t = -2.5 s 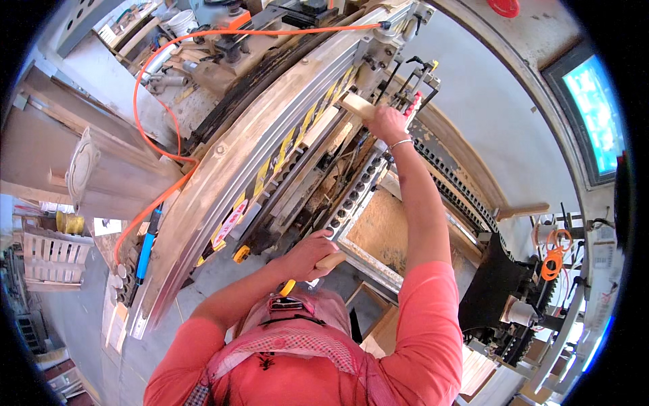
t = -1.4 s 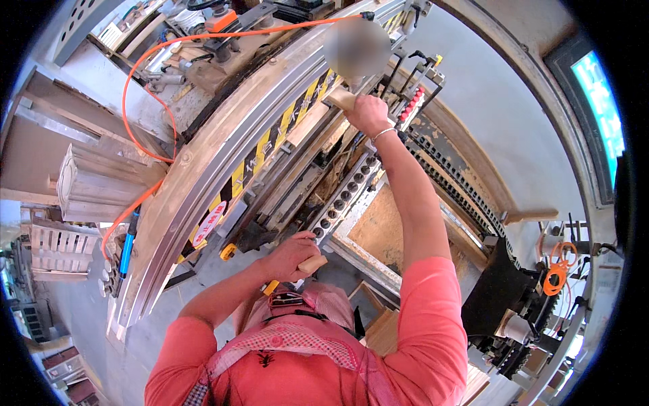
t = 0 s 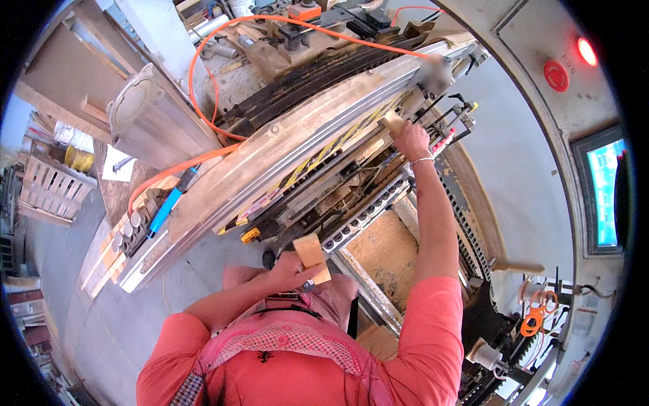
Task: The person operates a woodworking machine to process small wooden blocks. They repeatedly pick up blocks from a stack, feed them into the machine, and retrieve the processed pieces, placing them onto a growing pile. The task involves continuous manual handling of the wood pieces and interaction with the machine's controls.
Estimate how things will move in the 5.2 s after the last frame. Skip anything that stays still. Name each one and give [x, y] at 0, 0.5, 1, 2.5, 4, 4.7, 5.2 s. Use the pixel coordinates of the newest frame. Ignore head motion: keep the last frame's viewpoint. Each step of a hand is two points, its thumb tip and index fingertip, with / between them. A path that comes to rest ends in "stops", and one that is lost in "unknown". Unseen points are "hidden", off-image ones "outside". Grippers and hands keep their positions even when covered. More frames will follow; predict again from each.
small wooden block: [312, 259] [324, 264] [311, 247] [324, 266] [325, 268] [325, 267] [335, 265]
left hand: [318, 270]/[319, 261] [326, 273]/[327, 267] [315, 256]/[319, 255] [327, 277]/[330, 266] [328, 280]/[332, 269] [329, 281]/[332, 269] [335, 276]/[338, 267]
right hand: [392, 134]/[406, 131] [393, 137]/[406, 132] [390, 135]/[403, 133] [388, 137]/[400, 133] [391, 138]/[395, 137] [386, 136]/[393, 135] [385, 133]/[399, 133]

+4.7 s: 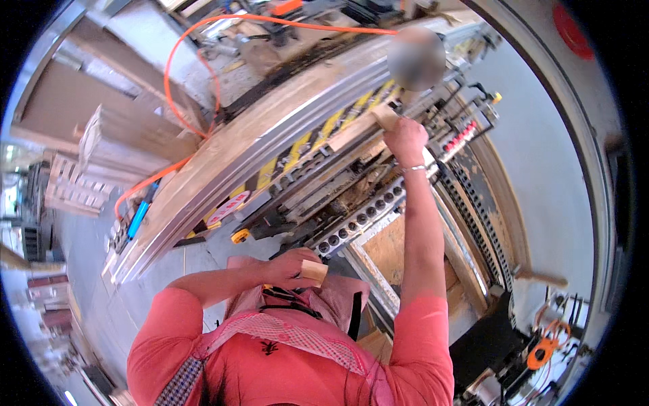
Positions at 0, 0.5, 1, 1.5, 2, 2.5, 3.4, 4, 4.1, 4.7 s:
small wooden block: [312, 272] [322, 272] [216, 277] [184, 164] [205, 153] hidden hidden hidden hidden hidden
small wooden block: [388, 120] [393, 124] [395, 126] [404, 150] stops
bunch of wooden blocks: hidden hidden hidden hidden hidden [319, 391] [323, 374] [320, 386] [327, 399] [400, 396]
left hand: [315, 287]/[320, 275] [320, 283]/[325, 274] [218, 275]/[223, 269] [182, 168]/[181, 159] [199, 158]/[199, 152] [193, 130]/[193, 124] [229, 260]/[228, 245] [252, 269]/[255, 252] [254, 269]/[257, 252] [259, 265]/[262, 248]
right hand: [391, 132]/[400, 131] [391, 129]/[408, 129] [398, 130]/[414, 121] [391, 259]/[398, 257] [355, 352]/[358, 352] [307, 366]/[313, 369] [309, 379]/[310, 374] [301, 398]/[305, 392] outside outside

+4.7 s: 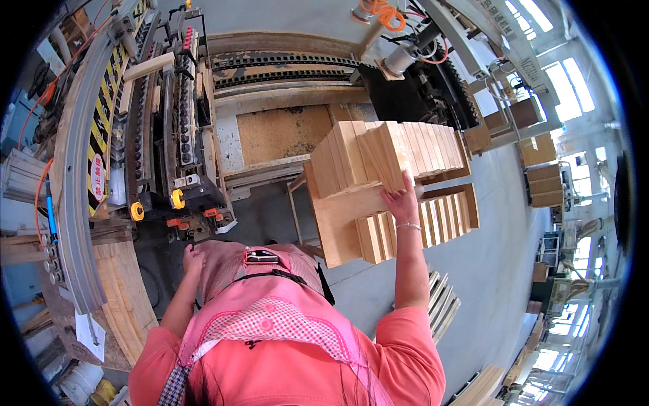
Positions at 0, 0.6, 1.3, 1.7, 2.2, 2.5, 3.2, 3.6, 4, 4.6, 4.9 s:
small wooden block: [149, 67] [149, 67] [149, 67] [149, 67] [149, 67] [149, 67] [145, 76] [149, 85] [158, 120] [161, 148] [164, 148]
small wooden block: hidden hidden hidden hidden [397, 147] [312, 85] [149, 72] [161, 78] [163, 79] [152, 74] [151, 74]
left hand: [203, 252]/[191, 244] [272, 180]/[274, 157] [355, 151]/[378, 131] [365, 145]/[384, 134] [306, 142]/[307, 118] [223, 130]/[221, 119] [172, 151]/[169, 145] [169, 118]/[161, 114] [164, 125]/[164, 114] [166, 147]/[175, 146] [170, 147]/[179, 146]
right hand: [406, 173]/[394, 180] [401, 181]/[415, 172] [390, 189]/[405, 166] [391, 191]/[406, 166] [390, 163]/[403, 161] [322, 101]/[328, 88] [161, 76]/[164, 67] [177, 79]/[179, 70] [180, 83]/[181, 73] [162, 79]/[165, 68] [159, 77]/[164, 65]

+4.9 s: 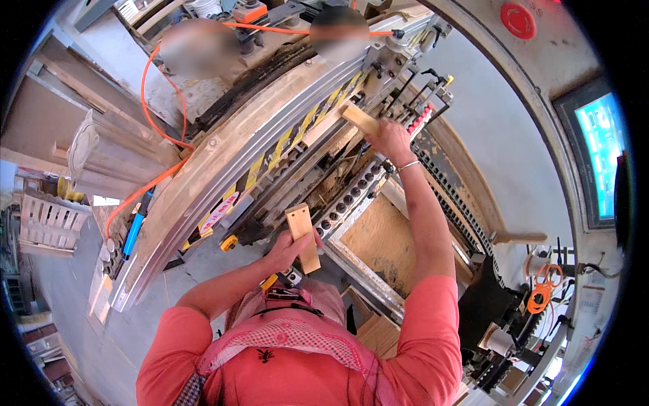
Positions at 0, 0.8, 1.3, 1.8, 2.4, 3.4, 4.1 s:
left hand: [309, 236]/[315, 241] [307, 237]/[315, 237] [308, 238]/[314, 235] [310, 238]/[316, 239] [309, 237]/[317, 238] [313, 236]/[320, 238] [324, 236]/[325, 242]

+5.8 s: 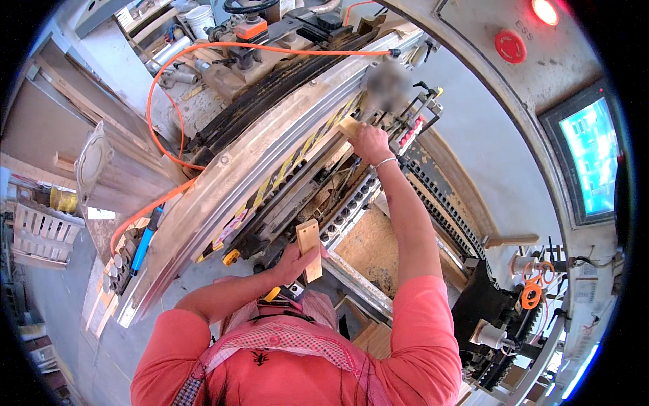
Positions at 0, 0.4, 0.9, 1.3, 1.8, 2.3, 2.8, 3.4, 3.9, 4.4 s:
small wooden block: [309, 251] [308, 251] [308, 251] [308, 251] [234, 295] [157, 238] [162, 195] [158, 174] hidden hidden
small wooden block: [352, 130] [356, 126] [357, 125] [355, 125] [356, 128] [363, 148] stops
left hand: [316, 250]/[322, 253] [315, 250]/[321, 255] [315, 251]/[321, 254] [313, 250]/[320, 253] [225, 285]/[239, 277] [152, 238]/[154, 233] [155, 195]/[155, 186] [157, 189]/[154, 182] [180, 234]/[182, 231] [218, 264]/[221, 255]
right hand: [349, 141]/[363, 132] [354, 136]/[367, 130] [355, 136]/[367, 130] [355, 136]/[367, 129] [357, 132]/[370, 126] [367, 173]/[376, 157] [380, 270]/[387, 264] [347, 319]/[357, 313] [372, 382]/[375, 385] [413, 386]/[422, 391]

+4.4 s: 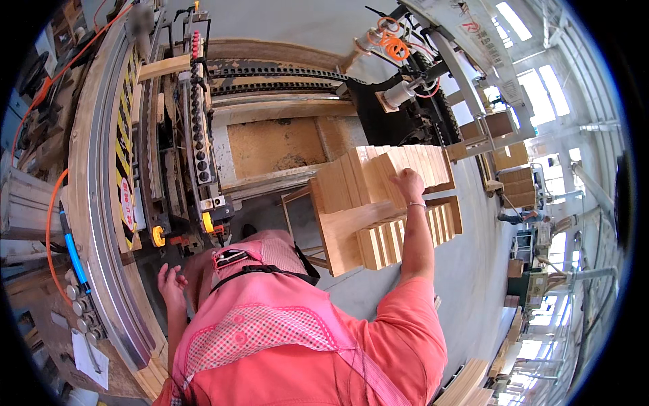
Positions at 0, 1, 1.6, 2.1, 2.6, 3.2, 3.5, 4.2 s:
small wooden block: [164, 67] [152, 70] [160, 74] [182, 138] [189, 159] stops
small wooden block: [400, 171] [159, 69] [168, 71] [176, 87] [157, 75] [155, 75] [154, 74] [149, 76]
left hand: [171, 269]/[166, 263] [190, 254]/[187, 249] [188, 157]/[179, 152] [190, 139]/[192, 136] [200, 159]/[201, 159] [198, 162]/[202, 161] stops
right hand: [392, 178]/[404, 176] [171, 76]/[176, 62] [186, 79]/[184, 68] [196, 96]/[195, 83] [168, 83]/[171, 70] [163, 82]/[170, 70] [163, 82]/[170, 71] [158, 79]/[162, 75]

